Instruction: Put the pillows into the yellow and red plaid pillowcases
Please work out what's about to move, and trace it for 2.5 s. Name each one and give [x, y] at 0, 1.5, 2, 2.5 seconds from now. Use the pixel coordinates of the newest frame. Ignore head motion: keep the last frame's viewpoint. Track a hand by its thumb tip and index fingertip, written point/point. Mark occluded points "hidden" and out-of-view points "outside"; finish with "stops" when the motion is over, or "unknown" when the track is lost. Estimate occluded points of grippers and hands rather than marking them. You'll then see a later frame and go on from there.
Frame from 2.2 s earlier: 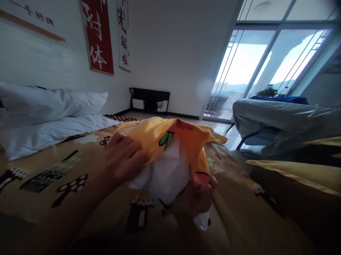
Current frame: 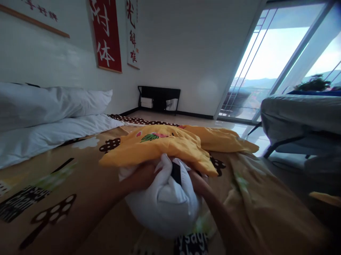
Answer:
yellow printed pillowcase: [159, 145] [159, 142] [159, 142] [163, 136]
white pillow: [165, 200] [158, 189] [162, 190] [161, 185]
left hand: [165, 165]/[160, 176] [165, 157]/[169, 162] [150, 150]/[155, 152] [144, 142]/[147, 132]
right hand: [175, 172]/[169, 166] [155, 191]/[161, 170] [173, 189]/[156, 171] [175, 196]/[154, 173]

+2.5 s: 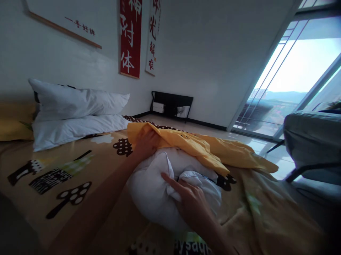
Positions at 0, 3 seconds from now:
yellow printed pillowcase: [173, 140] [160, 132]
white pillow: [168, 186] [206, 182]
left hand: [155, 144]/[159, 135] [172, 146]/[166, 142]
right hand: [180, 198]/[162, 174] [189, 201]/[222, 166]

